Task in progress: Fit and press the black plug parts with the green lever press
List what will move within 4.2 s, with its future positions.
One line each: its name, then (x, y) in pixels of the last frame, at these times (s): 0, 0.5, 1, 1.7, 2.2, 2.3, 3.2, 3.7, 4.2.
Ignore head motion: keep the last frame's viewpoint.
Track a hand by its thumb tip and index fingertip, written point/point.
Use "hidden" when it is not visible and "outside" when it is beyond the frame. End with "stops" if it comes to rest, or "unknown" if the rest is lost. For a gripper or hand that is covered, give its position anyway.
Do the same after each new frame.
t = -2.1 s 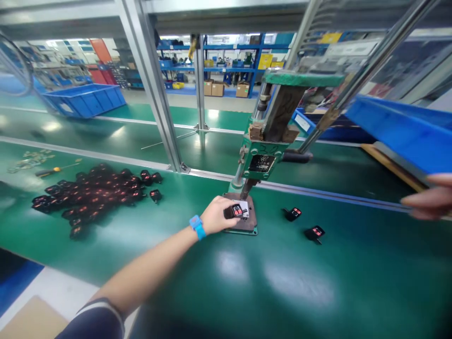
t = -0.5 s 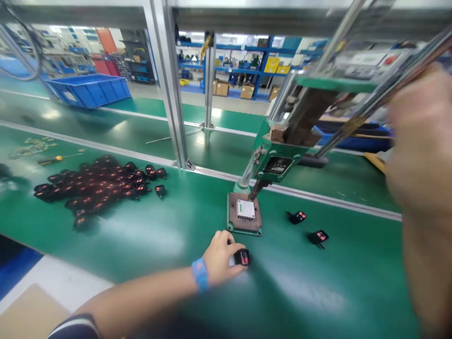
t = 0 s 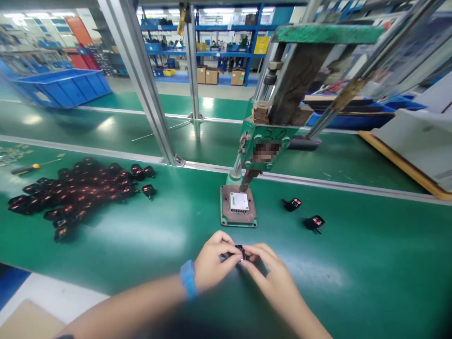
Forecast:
black plug part with red insert: (239, 252) (238, 253) (243, 251) (239, 247) (239, 243) (239, 243) (238, 250) (233, 250) (234, 251)
left hand: (241, 256)/(245, 258) (229, 246)/(229, 250) (242, 258)/(250, 243) (235, 252)/(244, 239) (237, 247)/(239, 251) (236, 244)/(237, 249) (247, 253)/(251, 245) (239, 259)/(242, 232) (225, 253)/(228, 253)
right hand: (247, 261)/(242, 251) (247, 254)/(244, 258) (245, 265)/(238, 262) (247, 268)/(251, 264) (244, 258)/(240, 254) (247, 260)/(240, 256) (258, 271)/(252, 270) (242, 258)/(238, 241) (239, 259)/(243, 246)

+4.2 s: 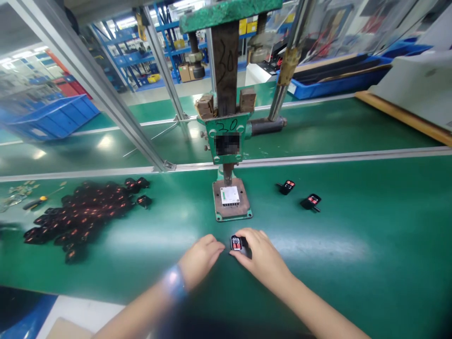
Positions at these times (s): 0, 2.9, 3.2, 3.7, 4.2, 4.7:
black plug part with red insert: (237, 244) (146, 207) stops
black plug part with red insert: (311, 202) (237, 194) (232, 238) (228, 237) (231, 234) (232, 231)
press lever with red knob: (297, 33) hidden (291, 49) stops
left hand: (220, 249)/(225, 248) (235, 210)/(231, 195) (231, 258)/(223, 227) (225, 241)/(225, 241) (220, 238)/(222, 237) (221, 233)/(223, 233)

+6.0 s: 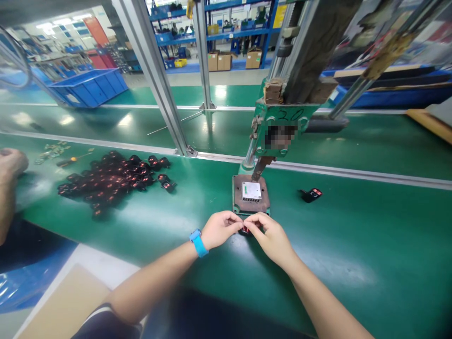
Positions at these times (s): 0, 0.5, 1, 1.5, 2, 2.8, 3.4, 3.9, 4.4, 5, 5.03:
black plug part with red insert: (244, 229) (247, 226) (247, 227) (244, 223) (247, 223) (248, 221) (247, 222) (252, 226) (254, 233) (249, 234) (245, 234)
left hand: (244, 223)/(242, 224) (250, 230)/(250, 227) (245, 225)/(245, 226) (234, 221)/(232, 223) (247, 229)/(250, 217) (247, 230)/(252, 220) (237, 226)/(247, 216) (255, 234)/(255, 222) (248, 235)/(252, 227) (257, 245)/(263, 219) (250, 241)/(256, 217)
right hand: (247, 222)/(246, 226) (250, 226)/(248, 226) (251, 225)/(250, 226) (253, 225)/(252, 227) (250, 228)/(249, 217) (255, 234)/(250, 230) (254, 233)/(250, 232) (261, 239)/(259, 230) (252, 239)/(253, 224) (260, 242)/(262, 218) (269, 236)/(274, 213)

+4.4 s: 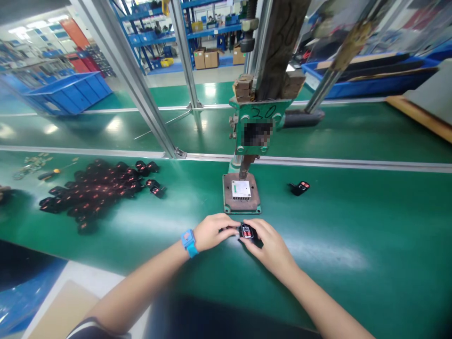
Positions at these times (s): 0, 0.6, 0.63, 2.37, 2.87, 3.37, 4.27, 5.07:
black plug part with red insert: (247, 232) (242, 233) (238, 233) (164, 187) stops
black plug part with red insert: (300, 188) (300, 188) (300, 188) (242, 184) (242, 185) (236, 229) (234, 234) (236, 233)
press lever with red knob: (367, 24) (367, 24) (367, 24) hidden hidden (356, 35) stops
left hand: (239, 235)/(243, 226) (249, 244)/(253, 217) (242, 241)/(246, 215) (246, 195)/(245, 185) (247, 197)/(245, 185) (245, 239)/(240, 218) (233, 233)/(234, 234) (218, 227)/(220, 221)
right hand: (244, 239)/(244, 223) (252, 241)/(253, 216) (260, 234)/(264, 210) unknown

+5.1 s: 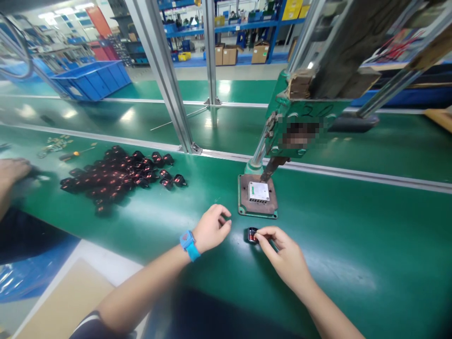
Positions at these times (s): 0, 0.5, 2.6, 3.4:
black plug part with red insert: (252, 235) (255, 233) (98, 213) (97, 200)
pile of black plug parts: (113, 175) (113, 175) (113, 175) (103, 173)
left hand: (234, 227)/(236, 221) (252, 242)/(259, 226) (143, 221)/(101, 217) (136, 203)/(119, 195)
right hand: (259, 235)/(257, 236) (259, 253)/(252, 248) unknown

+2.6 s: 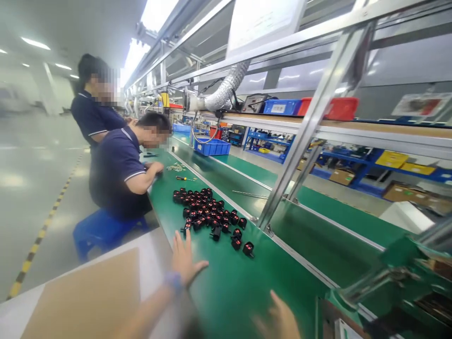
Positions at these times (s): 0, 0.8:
black plug part with red insert: (186, 229) (189, 219)
left hand: (207, 262)/(189, 234) (208, 242)/(203, 226)

